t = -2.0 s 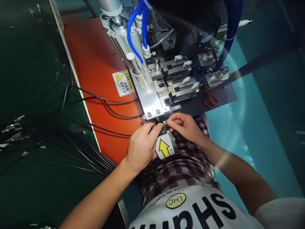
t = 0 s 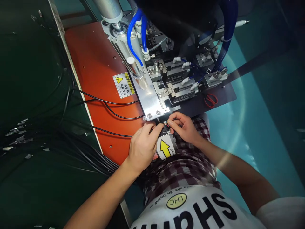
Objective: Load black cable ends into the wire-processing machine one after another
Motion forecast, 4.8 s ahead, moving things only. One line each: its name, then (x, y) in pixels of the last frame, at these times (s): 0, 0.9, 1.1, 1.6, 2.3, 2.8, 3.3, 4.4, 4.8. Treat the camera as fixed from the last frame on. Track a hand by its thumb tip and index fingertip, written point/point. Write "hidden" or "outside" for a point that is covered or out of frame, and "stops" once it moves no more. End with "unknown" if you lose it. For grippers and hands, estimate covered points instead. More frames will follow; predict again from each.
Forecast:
right hand: (168, 122)/(169, 123) (168, 122)/(169, 123) (169, 120)/(169, 122) (169, 121)/(170, 126) (173, 124)/(172, 127) (173, 124)/(174, 128) (171, 124)/(172, 127) (169, 121)/(170, 124) (171, 120)/(171, 126)

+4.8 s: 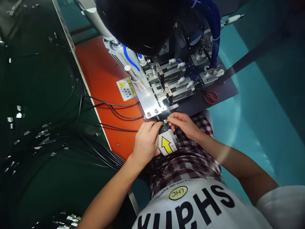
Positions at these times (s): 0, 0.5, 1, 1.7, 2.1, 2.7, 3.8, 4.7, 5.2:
black cable with stripped end: (119, 128) (117, 129) (118, 116) stops
black cable with stripped end: hidden hidden hidden hidden (86, 168) (59, 172) (118, 154) (120, 162) (117, 155)
left hand: (159, 129)/(163, 124) (146, 145)/(152, 132) (138, 142)/(135, 126) (110, 182)/(119, 180) (80, 180)/(90, 179) (84, 178)/(101, 163) (164, 148)/(167, 145) (163, 140)/(161, 142) (162, 144)/(166, 142)
right hand: (168, 117)/(169, 123) (176, 125)/(171, 117) (187, 125)/(186, 118) (190, 133)/(187, 126) (182, 149)/(178, 142) (171, 157)/(158, 143) (171, 142)/(167, 142) (168, 140)/(169, 141) (170, 140)/(164, 141)

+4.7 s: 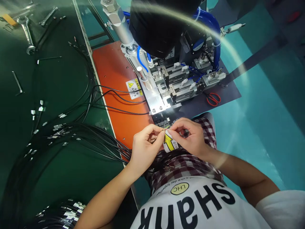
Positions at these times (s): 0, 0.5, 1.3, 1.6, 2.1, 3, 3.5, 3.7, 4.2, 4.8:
black cable with stripped end: (128, 148) (126, 142) (127, 144) (123, 146) (120, 143) (122, 144) (122, 144) (126, 144) (121, 149) (120, 149)
left hand: (166, 132)/(165, 135) (165, 136)/(169, 135) (164, 132)/(164, 134) (161, 132)/(160, 133) (159, 134)/(159, 135) (162, 136)/(161, 138) (162, 136)/(161, 139) (163, 144)/(165, 138) (163, 137)/(164, 136) (163, 133)/(164, 130)
right hand: (171, 132)/(172, 134) (173, 132)/(167, 132) (169, 134)/(170, 139) (172, 136)/(166, 135) (168, 140)/(165, 134) (168, 136)/(167, 138) (168, 138)/(167, 140) (166, 142)/(169, 145) (170, 136)/(170, 132) (165, 134)/(167, 134)

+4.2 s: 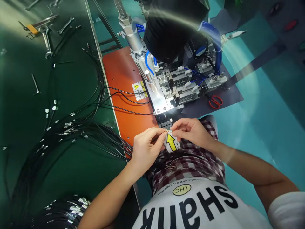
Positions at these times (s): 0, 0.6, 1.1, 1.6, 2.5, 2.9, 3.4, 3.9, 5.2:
black cable with stripped end: (128, 145) (127, 145) (128, 144) (130, 145) (128, 144) (129, 145) (130, 146) (131, 145) (135, 143)
left hand: (166, 136)/(168, 135) (166, 131)/(168, 129) (167, 131)/(166, 129) (165, 129)/(167, 129) (166, 131)/(164, 132) (166, 131)/(165, 132) (170, 134)/(167, 136) (169, 133)/(167, 136) (170, 140)/(173, 138)

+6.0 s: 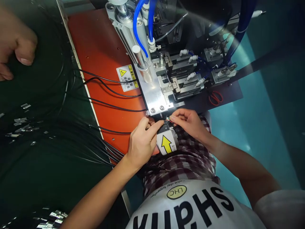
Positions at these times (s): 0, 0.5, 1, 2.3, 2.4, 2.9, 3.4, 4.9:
left hand: (156, 128)/(164, 123) (157, 129)/(165, 122) (157, 129)/(164, 121) (158, 129)/(165, 122) (158, 129)/(165, 122) (158, 129)/(165, 122) (158, 129)/(163, 123) (149, 141)/(154, 130)

